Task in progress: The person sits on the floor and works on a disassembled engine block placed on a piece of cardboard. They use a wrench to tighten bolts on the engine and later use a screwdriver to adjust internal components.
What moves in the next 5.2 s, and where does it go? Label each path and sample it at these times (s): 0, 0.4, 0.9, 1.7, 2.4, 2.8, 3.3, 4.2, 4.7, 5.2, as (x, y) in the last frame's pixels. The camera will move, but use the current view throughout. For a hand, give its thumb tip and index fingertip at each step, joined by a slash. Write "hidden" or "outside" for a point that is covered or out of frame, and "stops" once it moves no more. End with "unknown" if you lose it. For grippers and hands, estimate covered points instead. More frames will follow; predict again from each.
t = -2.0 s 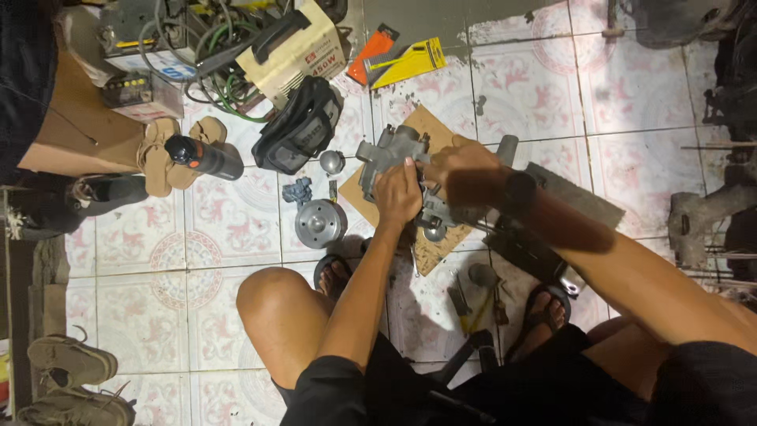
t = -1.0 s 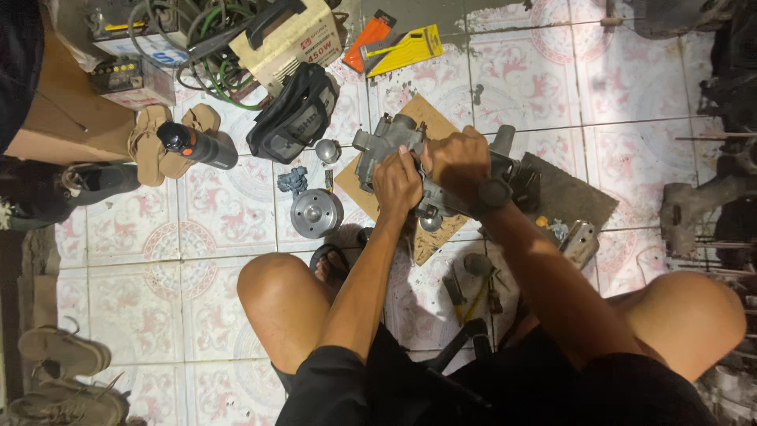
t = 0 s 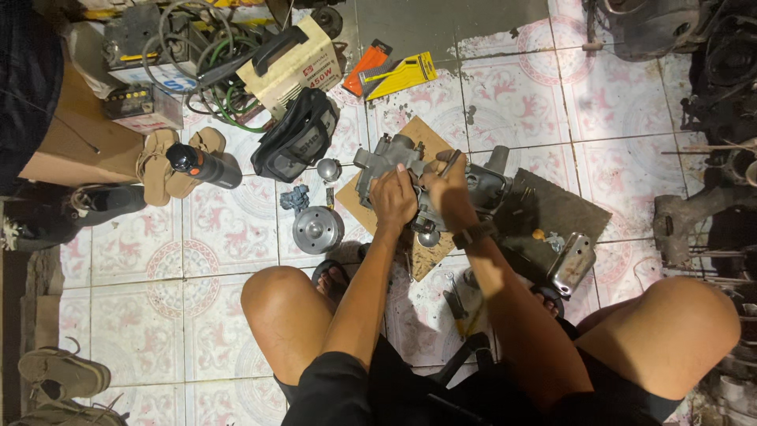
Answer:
metal T-handle wrench: (450, 164) (450, 163) (450, 164) (449, 159) (454, 170) (450, 161) (445, 161) (447, 146) (461, 142) (558, 187)
left hand: (399, 167)/(409, 185) (398, 165)/(406, 187) (402, 166)/(408, 186) (401, 166)/(407, 188) (400, 165)/(408, 187) (401, 165)/(407, 186) (401, 166)/(408, 188) (400, 167)/(406, 188) (406, 165)/(408, 188) (500, 216)/(501, 182)
right hand: (434, 181)/(443, 161) (436, 178)/(429, 162) (436, 176)/(446, 156) (431, 172)/(438, 155) (432, 185)/(436, 178) (434, 176)/(438, 159) (435, 179)/(435, 159) (435, 171)/(423, 145) (450, 165)/(430, 136) (554, 199)/(528, 172)

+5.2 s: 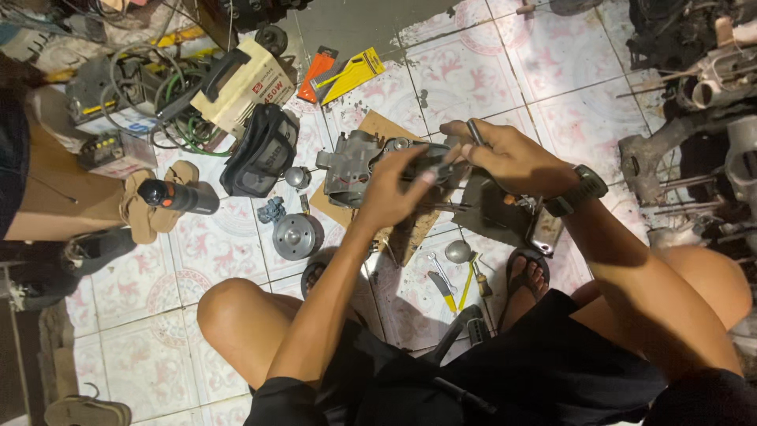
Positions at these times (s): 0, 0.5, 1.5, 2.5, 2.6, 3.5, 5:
metal T-handle wrench: (470, 140) (512, 184) (526, 173) (525, 161) (528, 158) hidden (528, 162)
small brass carburetor jet: hidden hidden hidden hidden hidden (457, 162) (370, 140)
left hand: (431, 180)/(426, 148) (482, 219)/(481, 215) (501, 175)/(496, 175) (490, 164)/(492, 159) (494, 163)/(495, 156) (451, 147)/(447, 143) (363, 127)/(359, 127)
right hand: (466, 151)/(442, 131) (513, 178)/(510, 172) (515, 181)/(523, 184) (518, 172)/(525, 169) (519, 167)/(524, 165) (458, 152)/(456, 137) (406, 151)/(408, 151)

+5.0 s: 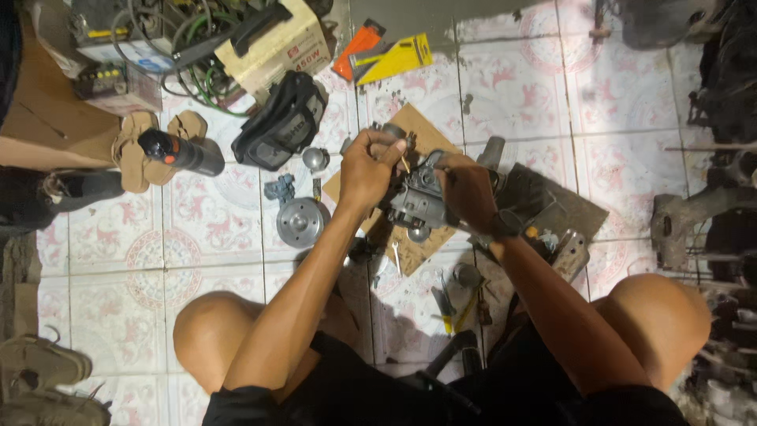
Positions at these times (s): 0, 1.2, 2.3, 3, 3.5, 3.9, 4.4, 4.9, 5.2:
yellow and black screwdriver: hidden hidden hidden (499, 160) (467, 155) (457, 158) (454, 161) (450, 164) (446, 165)
left hand: (400, 146)/(395, 144) (464, 261)/(465, 255) (473, 268)/(480, 264) (441, 180)/(446, 184) (420, 170)/(430, 163) (414, 176)/(429, 169) stops
right hand: (435, 173)/(437, 174) (505, 270)/(505, 266) (509, 256)/(514, 254) (484, 171)/(490, 135) (458, 165)/(457, 144) (455, 168)/(450, 150) (455, 172)/(447, 156) (455, 174)/(443, 160) (458, 175)/(440, 160)

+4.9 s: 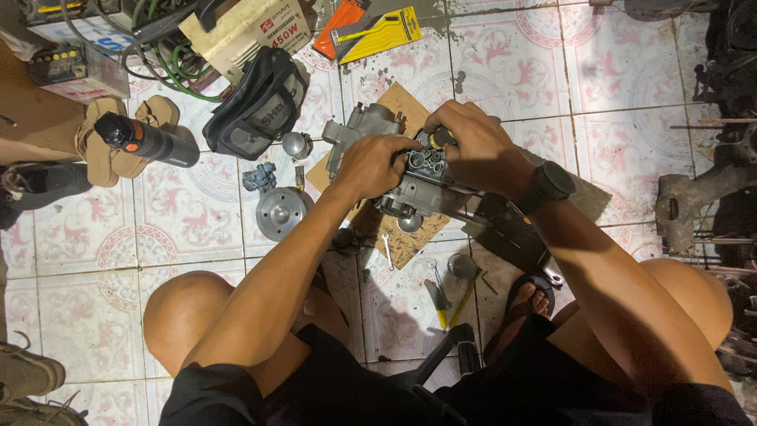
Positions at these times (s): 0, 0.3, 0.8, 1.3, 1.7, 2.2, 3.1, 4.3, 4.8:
right hand: (446, 150)/(432, 134) (449, 151)/(428, 135) (448, 147)/(428, 142) (431, 149)/(435, 134) stops

